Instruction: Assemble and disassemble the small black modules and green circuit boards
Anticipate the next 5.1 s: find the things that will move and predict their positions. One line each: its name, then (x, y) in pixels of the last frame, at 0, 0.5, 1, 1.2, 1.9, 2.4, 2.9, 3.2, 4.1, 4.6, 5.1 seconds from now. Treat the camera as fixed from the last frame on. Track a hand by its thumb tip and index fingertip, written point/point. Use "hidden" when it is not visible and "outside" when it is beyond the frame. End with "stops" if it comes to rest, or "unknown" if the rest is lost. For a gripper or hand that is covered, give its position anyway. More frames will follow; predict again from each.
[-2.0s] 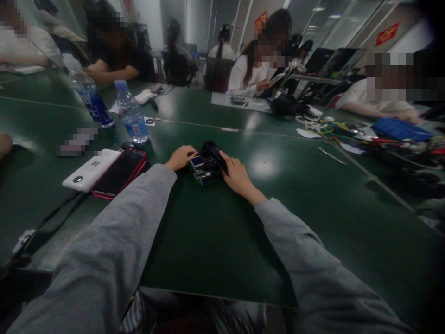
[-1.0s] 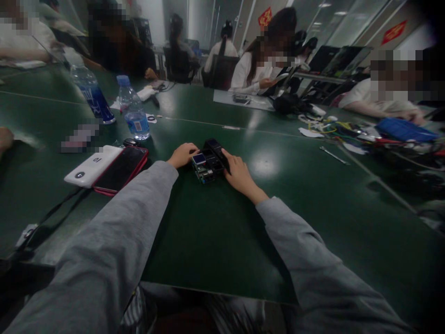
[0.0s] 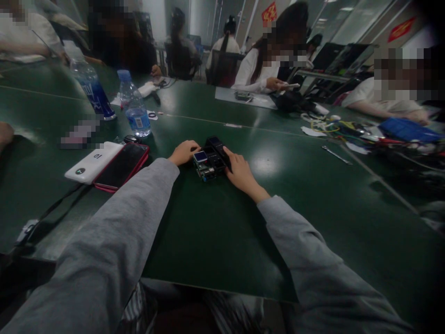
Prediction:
black plastic module: (218, 151) (217, 151) (218, 151) (218, 150) (223, 153) (251, 151) (250, 151) (250, 151) (249, 152) (242, 154) (243, 155)
right hand: (226, 166)/(225, 148) (226, 166)/(225, 148) (227, 167)/(225, 147) (226, 167)/(225, 147) (223, 166)/(229, 156) (249, 159)/(259, 154) (212, 176)/(207, 158) (217, 173)/(212, 163) (251, 157)/(255, 149) (246, 160)/(249, 152) (253, 156)/(253, 152)

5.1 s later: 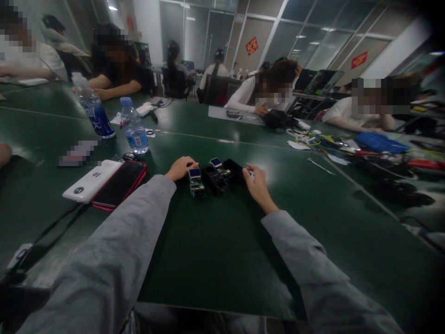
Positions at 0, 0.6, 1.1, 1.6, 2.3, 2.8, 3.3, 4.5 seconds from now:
black plastic module: (235, 170) (247, 187) (309, 210) (396, 243) stops
green circuit board with small screen: (220, 168) (220, 168) (220, 168) (220, 168) (225, 174) stops
right hand: (244, 171)/(244, 167) (249, 197)/(254, 182) unknown

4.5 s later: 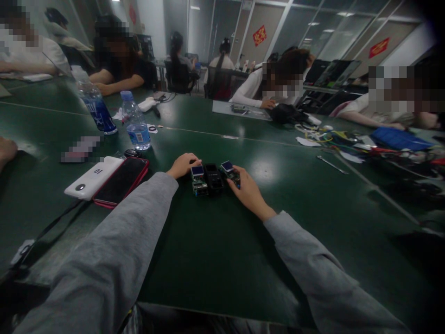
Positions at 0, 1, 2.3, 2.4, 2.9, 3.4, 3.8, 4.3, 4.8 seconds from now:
green circuit board with small screen: (230, 173) (230, 173) (230, 173) (229, 173) (229, 172) (229, 172) (230, 173) (230, 173) (241, 165)
right hand: (230, 181)/(232, 167) (230, 181)/(232, 167) (229, 181)/(232, 167) (229, 181)/(232, 167) (229, 181)/(232, 167) (229, 181)/(232, 167) (230, 181)/(232, 167) (230, 181)/(233, 167) (239, 175)/(244, 161)

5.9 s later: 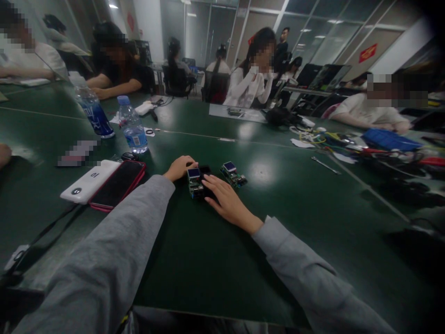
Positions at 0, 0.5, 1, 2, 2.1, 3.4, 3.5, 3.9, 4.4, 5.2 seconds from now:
right hand: (207, 199)/(202, 183) (213, 192)/(210, 182) stops

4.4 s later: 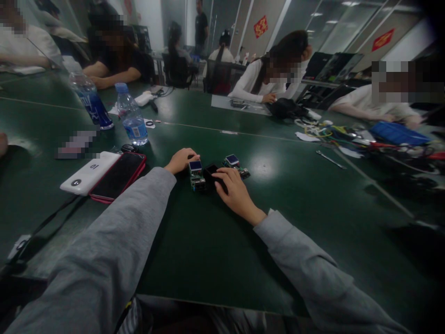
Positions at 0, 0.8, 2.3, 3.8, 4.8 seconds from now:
black plastic module: (214, 177) (214, 177) (254, 168) (223, 179) (223, 179)
right hand: (217, 183)/(212, 175) (217, 183)/(212, 175) (254, 175)/(258, 161) (246, 173)/(242, 163) (243, 174)/(242, 171)

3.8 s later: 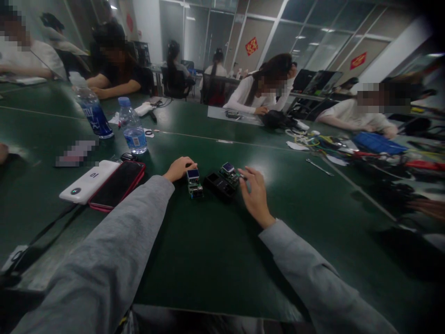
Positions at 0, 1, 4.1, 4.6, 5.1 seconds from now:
black plastic module: (405, 248) (405, 248) hidden (281, 187) (217, 173)
green circuit board with small screen: (231, 174) (233, 179) hidden (299, 183) (224, 166)

